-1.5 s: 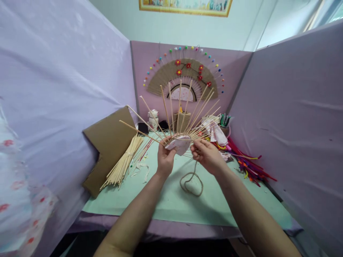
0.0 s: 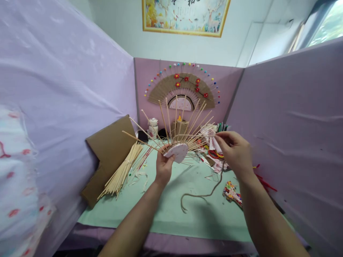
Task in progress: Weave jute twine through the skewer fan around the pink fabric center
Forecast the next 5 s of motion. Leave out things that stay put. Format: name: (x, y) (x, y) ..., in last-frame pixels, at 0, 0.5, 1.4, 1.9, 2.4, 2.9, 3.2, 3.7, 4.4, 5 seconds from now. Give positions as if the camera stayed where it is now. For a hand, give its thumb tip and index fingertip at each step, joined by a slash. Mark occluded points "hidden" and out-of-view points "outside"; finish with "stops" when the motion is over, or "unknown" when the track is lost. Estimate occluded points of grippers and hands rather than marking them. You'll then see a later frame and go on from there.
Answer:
jute twine strand: (217, 186) (208, 180) (191, 189) (190, 193) stops
left hand: (174, 155)/(168, 146) (176, 154)/(165, 143) (182, 159)/(172, 149) (182, 160)/(174, 150) (184, 163)/(175, 151) (180, 157)/(171, 148) stops
right hand: (217, 137)/(217, 137) (210, 152)/(207, 148) (188, 157)/(183, 149) (181, 161)/(177, 153) (179, 165)/(176, 156) (184, 158)/(184, 146) (184, 157)/(184, 147) (185, 158)/(188, 145) (186, 159)/(190, 146) (182, 162)/(182, 152)

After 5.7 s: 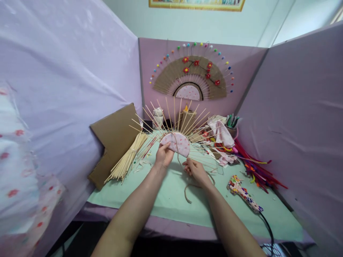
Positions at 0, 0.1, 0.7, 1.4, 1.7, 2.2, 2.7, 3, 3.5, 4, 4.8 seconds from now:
skewer fan with pink fabric center: (175, 138) (176, 138) (192, 142) (192, 143) (193, 143) (192, 144) (191, 146) (190, 148) (195, 145) (194, 146) (193, 151)
left hand: (171, 143)/(167, 135) (172, 143)/(168, 135) (174, 143)/(180, 142) (177, 146)/(181, 143) (176, 146)/(182, 142) (178, 146)/(183, 143) (177, 145)/(179, 142) (177, 146)/(177, 144) (178, 147)/(182, 141) (180, 147)/(181, 141) (181, 147)/(180, 146)
right hand: (187, 158)/(186, 165) (187, 158)/(185, 162) (199, 155)/(202, 153) (199, 156)/(203, 153) (200, 155)/(203, 152) (200, 155)/(203, 154) (200, 157)/(203, 154) (198, 158)/(203, 154) (202, 156)/(203, 152) (202, 156)/(203, 152) (202, 161)/(205, 154)

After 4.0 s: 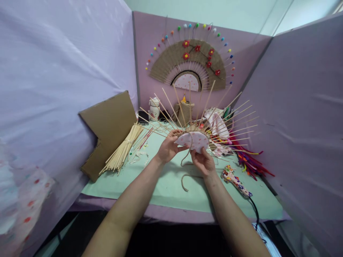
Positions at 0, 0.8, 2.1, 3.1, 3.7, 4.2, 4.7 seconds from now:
skewer fan with pink fabric center: (192, 136) (191, 141) (197, 135) (198, 132) (198, 132) (197, 135) (194, 142)
left hand: (179, 137)/(180, 132) (180, 138)/(178, 136) (189, 145)/(184, 137) (187, 141)/(180, 136) (187, 141)/(181, 138) (187, 139)/(178, 132) (182, 136)/(180, 135)

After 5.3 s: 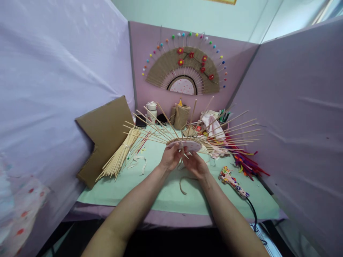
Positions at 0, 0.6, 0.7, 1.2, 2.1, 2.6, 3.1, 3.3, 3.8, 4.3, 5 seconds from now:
skewer fan with pink fabric center: (184, 142) (172, 137) (171, 137) (170, 138) (167, 135) (170, 132) (169, 131) (169, 131) (171, 132) (168, 132) (171, 135)
jute twine strand: (182, 168) (189, 172) (194, 171) (213, 184) (214, 176) (191, 174) (193, 174) (192, 172) (184, 176) stops
floral patterned glue gun: (232, 182) (232, 182) (232, 182) (232, 182) (232, 182) (232, 182) (232, 182) (232, 182) (234, 179) (220, 168) (191, 146)
left hand: (178, 142)/(177, 143) (172, 137)/(169, 138) (172, 136)/(169, 138) (173, 138)/(169, 137) (170, 136)/(166, 135) (174, 138)/(169, 134) (175, 137)/(169, 133) (175, 137)/(168, 131) (176, 138)/(169, 133) (173, 137)/(168, 133) (178, 138)/(174, 136)
right hand: (191, 151)/(189, 148) (186, 158)/(183, 162) (193, 157)/(190, 159) (205, 145)/(205, 144) (212, 141)/(211, 143) (188, 158)/(186, 158) (199, 163)/(197, 157) (240, 191)/(233, 181) (228, 184)/(232, 175) unknown

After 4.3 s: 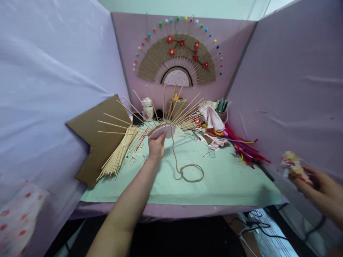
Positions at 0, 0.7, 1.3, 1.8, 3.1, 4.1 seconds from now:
skewer fan with pink fabric center: (162, 128) (164, 130) (164, 131) (164, 131) (165, 132) (168, 132)
floral patterned glue gun: (217, 160) (180, 139) (179, 137) (179, 137) (182, 137) (188, 139)
left hand: (167, 132)/(162, 128) (171, 133)/(168, 131) (173, 134)/(171, 131) stops

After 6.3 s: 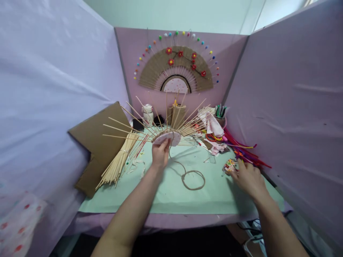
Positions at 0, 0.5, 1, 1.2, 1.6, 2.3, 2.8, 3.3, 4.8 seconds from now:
skewer fan with pink fabric center: (167, 134) (167, 135) (169, 137) (169, 137) (169, 139) (170, 140) (171, 141) (170, 142) (175, 143)
jute twine strand: (184, 173) (183, 170) (191, 170) (193, 169) (182, 179) (181, 179) (181, 179) (180, 182) (183, 182)
left hand: (169, 138)/(165, 135) (172, 139)/(170, 136) (172, 140)/(168, 137) (171, 140)/(167, 137) (177, 142)/(175, 139) (178, 143)/(177, 140) (178, 145)/(174, 140) (177, 144)/(171, 141) (177, 146)/(173, 142)
right hand: (230, 167)/(235, 160) (177, 136)/(179, 137) (184, 136)/(185, 139) (189, 139)/(190, 136) (175, 147)/(173, 137) (173, 151)/(172, 139) (176, 149)/(176, 138) (173, 153)/(172, 139) (180, 156)/(180, 145)

